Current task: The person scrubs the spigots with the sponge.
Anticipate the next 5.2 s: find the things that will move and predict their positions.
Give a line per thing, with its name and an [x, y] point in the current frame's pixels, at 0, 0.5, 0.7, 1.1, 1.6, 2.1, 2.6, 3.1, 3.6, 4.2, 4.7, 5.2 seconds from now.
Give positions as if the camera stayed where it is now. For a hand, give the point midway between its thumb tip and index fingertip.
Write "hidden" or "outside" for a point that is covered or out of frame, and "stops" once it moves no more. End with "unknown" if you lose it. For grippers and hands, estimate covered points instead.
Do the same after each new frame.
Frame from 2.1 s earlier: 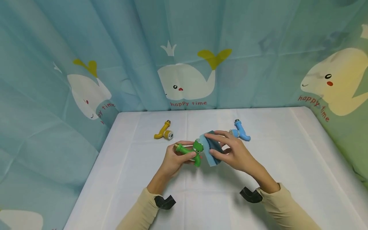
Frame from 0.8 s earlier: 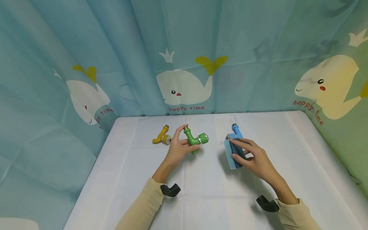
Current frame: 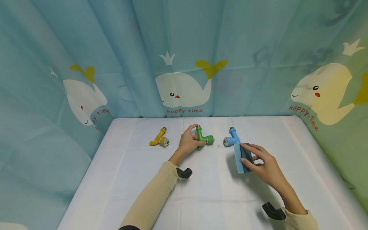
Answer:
yellow spigot: [160, 139] [160, 139] [160, 139] [160, 139] [161, 136] [170, 134] [180, 138] [192, 144] [190, 142] [191, 144] [193, 141] [193, 147]
blue sponge: [243, 158] [244, 158] [244, 158] [243, 158] [242, 161] [242, 162] [231, 157] [204, 152] [205, 155] [209, 153] [207, 151] [208, 156]
left hand: [202, 134] [199, 135] [198, 134] [176, 132] [164, 136] [171, 130] [177, 133] [190, 141] [192, 146] [186, 143] [183, 138] [185, 144]
right hand: [243, 153] [245, 153] [244, 153] [243, 154] [242, 157] [241, 158] [231, 152] [203, 148] [200, 156] [203, 151] stops

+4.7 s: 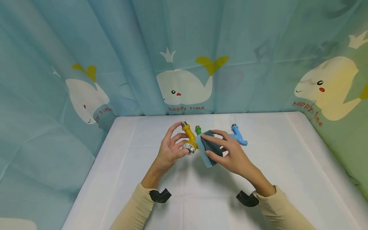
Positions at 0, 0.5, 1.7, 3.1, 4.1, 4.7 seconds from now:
yellow spigot: [191, 139] [192, 144] [186, 145] [189, 147] [194, 152] [196, 150]
blue sponge: [209, 148] [210, 153] [208, 141] [204, 147] [208, 158] [209, 139]
left hand: [185, 135] [187, 142] [188, 143] [190, 145] [194, 152] [194, 149]
right hand: [205, 146] [205, 148] [201, 145] [201, 147] [202, 158] [204, 142]

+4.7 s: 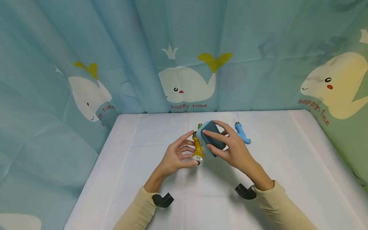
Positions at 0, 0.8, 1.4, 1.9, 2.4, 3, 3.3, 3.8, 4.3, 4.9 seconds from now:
yellow spigot: [198, 149] [200, 156] [200, 156] [196, 148] [194, 145] [192, 143] [191, 141] [190, 139] [188, 143] [191, 148]
blue sponge: [211, 137] [214, 137] [215, 139] [209, 147] [208, 144] [210, 151] [209, 150] [206, 146] [209, 145] [211, 149]
left hand: [196, 147] [201, 157] [200, 156] [194, 148] [189, 147] [187, 143] [186, 141] [187, 140] [186, 138] [187, 141]

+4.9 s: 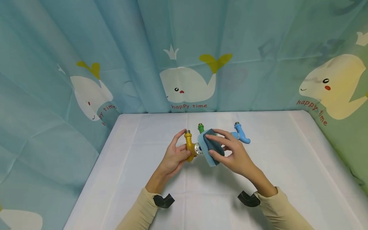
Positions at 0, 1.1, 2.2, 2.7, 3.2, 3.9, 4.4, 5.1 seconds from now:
yellow spigot: [191, 147] [193, 153] [187, 144] [186, 142] [184, 140] [191, 144] [188, 145] [196, 150]
blue sponge: [211, 148] [213, 154] [211, 143] [206, 140] [206, 139] [210, 142] [222, 140] [212, 148]
left hand: [188, 140] [192, 147] [183, 137] [182, 136] [183, 135] [192, 142] [184, 136] [188, 140]
right hand: [209, 145] [207, 152] [205, 142] [204, 141] [202, 141] [205, 140] [217, 137] [208, 146]

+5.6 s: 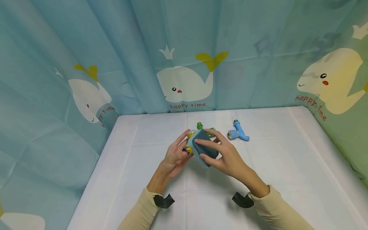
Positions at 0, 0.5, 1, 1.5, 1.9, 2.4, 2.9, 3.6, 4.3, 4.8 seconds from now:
yellow spigot: [189, 144] [191, 142] [187, 139] [184, 137] [185, 141] [187, 144] [185, 138] [188, 143] [188, 137] [188, 132]
blue sponge: [204, 148] [207, 149] [202, 150] [197, 149] [202, 148] [205, 147] [202, 145] [201, 137] [204, 138] [200, 144]
left hand: [189, 140] [188, 141] [185, 140] [182, 137] [181, 139] [181, 143] [181, 136] [186, 136] stops
right hand: [199, 149] [201, 147] [198, 148] [196, 146] [199, 143] [200, 143] [200, 141] [198, 137] [200, 139] [198, 143]

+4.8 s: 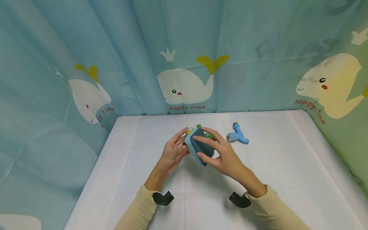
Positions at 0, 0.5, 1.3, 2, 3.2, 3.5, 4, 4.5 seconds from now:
yellow spigot: [187, 134] [190, 147] [193, 149] stops
blue sponge: [200, 146] [206, 145] [213, 141] [209, 144] [210, 142] stops
left hand: [186, 136] [185, 138] [196, 150] stops
right hand: [198, 146] [203, 144] [211, 140] [206, 140] [207, 140] stops

